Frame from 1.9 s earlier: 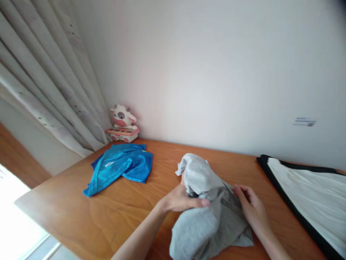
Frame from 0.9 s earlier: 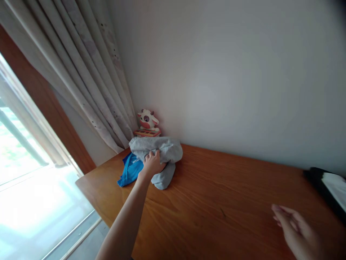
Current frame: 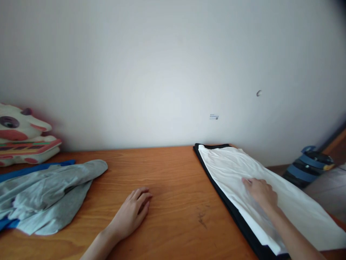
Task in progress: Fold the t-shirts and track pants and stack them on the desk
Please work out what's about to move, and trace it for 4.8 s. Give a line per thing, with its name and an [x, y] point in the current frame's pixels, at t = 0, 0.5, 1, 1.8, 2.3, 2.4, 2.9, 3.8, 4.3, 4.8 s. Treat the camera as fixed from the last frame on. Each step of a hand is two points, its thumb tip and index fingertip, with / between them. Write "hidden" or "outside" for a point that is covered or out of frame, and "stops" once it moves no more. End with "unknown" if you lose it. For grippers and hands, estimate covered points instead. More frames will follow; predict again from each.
white t-shirt: [265, 202] [244, 190] [135, 233] [107, 213] [126, 193] [117, 193] [42, 163] [58, 185] stops
plain black garment: [230, 206] [230, 206] [230, 206] [230, 206] [230, 206] [230, 206] [230, 206] [264, 197] [259, 199] [253, 194]
left hand: [148, 203]/[152, 198] [145, 203]/[151, 200] [151, 226]/[133, 177] [100, 185]/[101, 181] [120, 205]/[128, 186] [109, 195]/[115, 176] [36, 174]/[23, 159] [152, 198]/[154, 192] [151, 197]/[154, 192] [150, 199]/[152, 189]
right hand: [245, 178]/[249, 180] [249, 163]/[249, 167] [168, 157]/[167, 163] [165, 192]/[167, 181] [167, 195]/[168, 191] [167, 195]/[167, 192] [164, 197]/[164, 195] [220, 171]/[220, 174] [243, 180]/[241, 186] [220, 153]/[222, 161]

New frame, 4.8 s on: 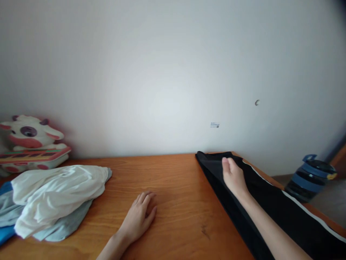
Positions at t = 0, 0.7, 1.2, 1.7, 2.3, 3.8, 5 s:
plain black garment: [254, 202] [147, 198] hidden hidden [23, 195] [27, 201] [27, 201]
black garment with white stripe: [311, 214] [311, 214] [311, 214] [311, 214] [311, 214] [253, 208] [131, 228]
left hand: [154, 207]/[156, 197] [131, 199]/[127, 197] unknown
right hand: [222, 161]/[223, 170] [188, 160]/[190, 171] [175, 193]/[177, 196] [172, 198]/[175, 200] [173, 195]/[175, 199] [219, 154]/[221, 164] [163, 196]/[166, 204]

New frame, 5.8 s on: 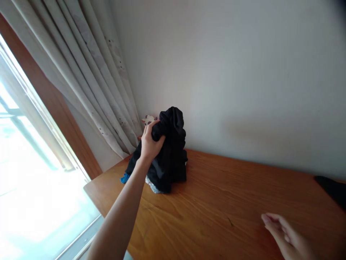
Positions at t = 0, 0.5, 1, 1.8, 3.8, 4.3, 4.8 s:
black garment with white stripe: [169, 144] [159, 170] [164, 167] [164, 167] [164, 167] [164, 167] hidden
black t-shirt with pink print: [334, 189] [334, 189] [334, 189] hidden [231, 203] [167, 130] [157, 167]
left hand: [162, 137]/[159, 123] [175, 165]/[173, 150] [230, 214]/[236, 207] [231, 214]/[233, 204] [230, 204]/[218, 183] [161, 137]/[166, 116] [183, 163]/[181, 152]
right hand: [265, 217]/[263, 218] [262, 216]/[260, 217] [309, 235]/[305, 236] outside [271, 224]/[274, 221] unknown

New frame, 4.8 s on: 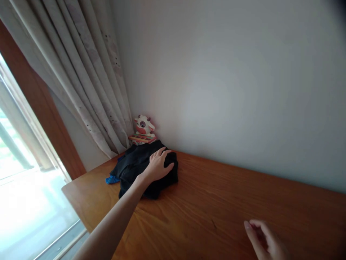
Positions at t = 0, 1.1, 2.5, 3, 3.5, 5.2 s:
black t-shirt with pink print: [146, 168] [149, 169] [149, 169] [149, 169] [150, 170] [246, 206]
left hand: [172, 165]/[171, 153] [214, 211]/[214, 200] [214, 212]/[214, 200] [210, 208]/[211, 197] [161, 165]/[160, 154] [199, 185]/[194, 172]

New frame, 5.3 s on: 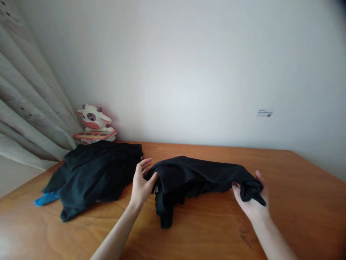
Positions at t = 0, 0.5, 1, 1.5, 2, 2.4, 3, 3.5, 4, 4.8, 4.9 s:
black t-shirt with pink print: [197, 178] [187, 178] [206, 181] [192, 191] [176, 201] [180, 199] [189, 203] [191, 203] [187, 205] [191, 209] [193, 210]
left hand: [157, 170]/[151, 161] [171, 190]/[169, 178] [155, 172]/[153, 173] [169, 186]/[170, 177] [139, 166]/[144, 175] [135, 164]/[140, 161] [169, 188]/[170, 182] [157, 179]/[151, 194] [155, 181]/[153, 175] [147, 182]/[137, 185] [149, 176]/[142, 171]
right hand: [252, 171]/[242, 171] [213, 181]/[221, 172] [230, 175]/[240, 167] [213, 190]/[214, 185] [197, 177]/[199, 168] [221, 178]/[225, 179] [207, 177]/[205, 174] [241, 181]/[247, 189] [206, 177]/[207, 172] [241, 201]/[238, 183] [229, 199]/[228, 185]

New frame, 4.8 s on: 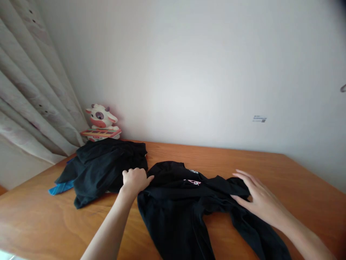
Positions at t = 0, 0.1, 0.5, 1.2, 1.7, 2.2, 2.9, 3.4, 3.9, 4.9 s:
black t-shirt with pink print: [192, 201] [193, 202] [191, 200] [195, 200] [193, 193] [194, 190] [192, 193] [192, 192] [197, 193] [198, 202]
left hand: [152, 177]/[143, 179] [154, 171]/[148, 167] [180, 166]/[178, 161] [159, 185]/[163, 187] [186, 197]/[181, 185] [172, 186]/[176, 183] [181, 185]/[180, 179] [173, 180]/[174, 172] [187, 215]/[177, 205] [155, 251]/[163, 215]
right hand: [236, 195]/[234, 180] [226, 192]/[225, 182] [223, 185]/[222, 187] [229, 196]/[235, 202] [221, 186]/[223, 191] [235, 201]/[232, 202] [197, 167]/[205, 164] [206, 171]/[208, 168] [239, 220]/[239, 218] outside/[251, 248]

